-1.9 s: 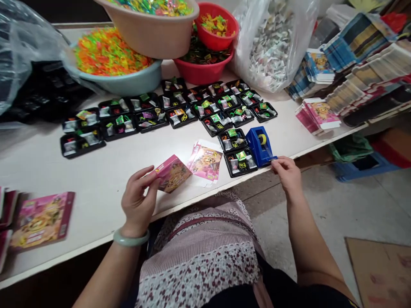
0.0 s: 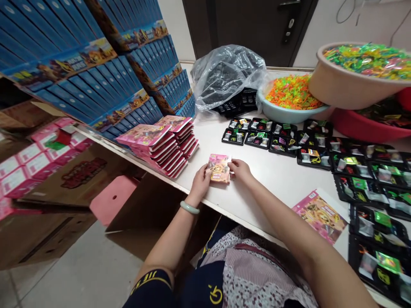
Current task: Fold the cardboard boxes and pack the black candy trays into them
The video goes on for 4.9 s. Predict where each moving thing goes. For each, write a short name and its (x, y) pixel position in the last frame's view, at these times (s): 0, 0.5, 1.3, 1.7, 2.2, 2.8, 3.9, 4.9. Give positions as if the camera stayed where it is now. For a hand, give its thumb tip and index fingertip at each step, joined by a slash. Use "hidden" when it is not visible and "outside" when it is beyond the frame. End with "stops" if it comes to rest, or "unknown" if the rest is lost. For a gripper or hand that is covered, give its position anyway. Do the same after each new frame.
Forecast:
pink printed cardboard box: (320, 216) (316, 210) (312, 202) (291, 192) (284, 209) (286, 212) (326, 212) (331, 222)
left hand: (212, 171)/(210, 163) (268, 203)/(273, 188) (298, 202)/(312, 190) (279, 196)/(277, 186) (277, 202)/(274, 195) (286, 199)/(282, 197) (317, 211)/(326, 206) (329, 228)/(361, 223)
right hand: (226, 163)/(225, 162) (317, 208)/(325, 192) (317, 202)/(308, 201) (306, 209)/(314, 188) (303, 218)/(296, 207) (306, 208)/(304, 209) outside (350, 230)/(340, 209)

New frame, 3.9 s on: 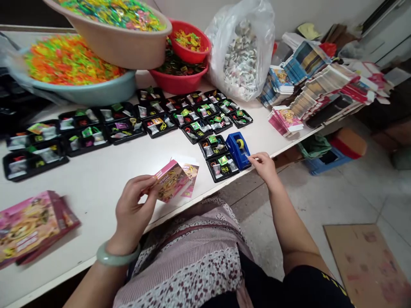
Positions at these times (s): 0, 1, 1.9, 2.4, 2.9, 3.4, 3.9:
pink printed cardboard box: (171, 181) (167, 190) (135, 187) (131, 189) (131, 197) (128, 195) (133, 192)
black candy tray: (223, 166) (223, 166) (215, 172) (198, 179) (175, 190) (166, 189) (166, 189)
left hand: (158, 189)/(156, 182) (164, 197)/(168, 178) (127, 200)/(128, 187) (165, 190)/(154, 187) (139, 203)/(136, 212) (148, 199)/(145, 206) (154, 195)/(151, 201)
right hand: (248, 158)/(248, 160) (171, 188)/(166, 175) (216, 185)/(213, 184) (202, 193)/(191, 182) (183, 204)/(168, 198) (171, 202)/(158, 194) (163, 203)/(156, 191)

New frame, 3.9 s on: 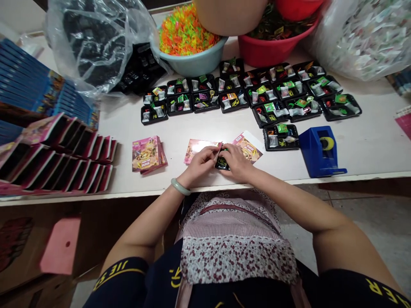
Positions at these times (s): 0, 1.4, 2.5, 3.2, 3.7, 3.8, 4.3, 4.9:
pink printed cardboard box: (202, 151) (215, 170) (215, 175) (226, 158) (226, 159) (230, 160) (229, 163) (144, 156)
pink printed cardboard box: (247, 148) (247, 148) (247, 148) (247, 148) (247, 148) (247, 148) (240, 155) (232, 161)
black candy tray: (223, 158) (206, 161) hidden hidden hidden hidden hidden hidden
left hand: (216, 160)/(212, 164) (197, 173)/(195, 162) (199, 180)/(200, 176) (219, 161)/(221, 155) (222, 164)/(224, 158) (224, 167)/(226, 159) (216, 161)/(220, 154) (135, 142)/(127, 132)
right hand: (219, 169)/(216, 157) (225, 166)/(222, 157) (220, 178)/(216, 177) (340, 159)/(335, 162) (320, 173)/(317, 177) (288, 177)/(282, 176) (230, 160)/(236, 140) (226, 168)/(222, 150)

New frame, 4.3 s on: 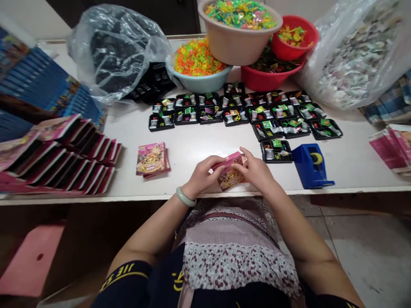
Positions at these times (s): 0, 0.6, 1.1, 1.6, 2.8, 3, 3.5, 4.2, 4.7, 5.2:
pink printed cardboard box: (230, 171) (146, 161) (145, 157) stops
pink printed cardboard box: (235, 166) (233, 170) (228, 165) (217, 160) (224, 176) (223, 178) (224, 179) (244, 165) (243, 166) (245, 172)
left hand: (222, 168)/(226, 161) (145, 146)/(139, 137) (215, 162)/(219, 157) (202, 161)/(202, 148) (213, 170)/(213, 161) (214, 173)/(215, 169) (213, 176)/(216, 172) (237, 164)/(238, 159) (240, 165)/(242, 159) (245, 173)/(254, 158)
right hand: (233, 167)/(239, 150) (227, 176)/(224, 159) (225, 164)/(228, 162) (227, 165)/(236, 141) (234, 168)/(235, 167) (231, 176)/(231, 172) (232, 177)/(230, 172) (329, 174)/(327, 170) (328, 180)/(324, 182) (262, 176)/(256, 174)

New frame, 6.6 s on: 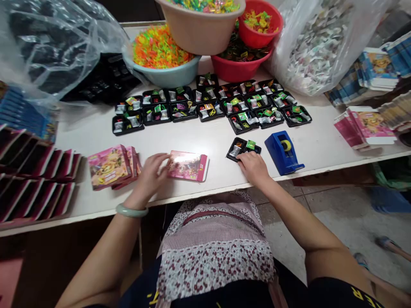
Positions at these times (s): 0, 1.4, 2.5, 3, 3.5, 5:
black candy tray: (243, 151) (234, 155) (212, 167) (217, 167) stops
small green candy packet: (250, 145) (242, 142) (242, 142) (241, 141) (213, 160) (216, 162)
left hand: (170, 168)/(174, 158) (201, 173)/(198, 178) (202, 168)/(198, 172) (205, 168)/(200, 172) stops
right hand: (239, 162)/(236, 160) (232, 168)/(225, 155) (210, 181)/(205, 172) (241, 144)/(240, 141) (218, 161)/(214, 165) (224, 180)/(217, 178)

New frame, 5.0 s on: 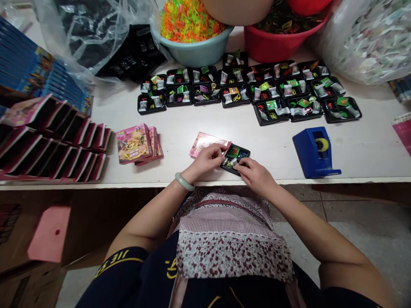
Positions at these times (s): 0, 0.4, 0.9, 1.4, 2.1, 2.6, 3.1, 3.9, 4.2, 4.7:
pink printed cardboard box: (209, 147) (217, 150) (223, 159) (213, 166) (209, 171) (209, 177) (221, 154) (228, 152) stops
black candy tray: (236, 159) (237, 159) (223, 165) (212, 156) hidden hidden hidden hidden hidden hidden
left hand: (224, 158)/(220, 161) (233, 162)/(228, 166) (218, 154)/(212, 155) (204, 166)/(194, 145) (201, 172)/(203, 164) (201, 182)/(204, 176) (207, 157)/(208, 151) (214, 153)/(216, 146) stops
right hand: (240, 171)/(233, 168) (238, 170)/(232, 167) (228, 173)/(226, 156) (226, 162)/(223, 150) (223, 169)/(222, 163) (223, 179)/(218, 174) (282, 163)/(280, 154) (333, 159)/(329, 157) (324, 157)/(322, 159) (325, 168)/(318, 174)

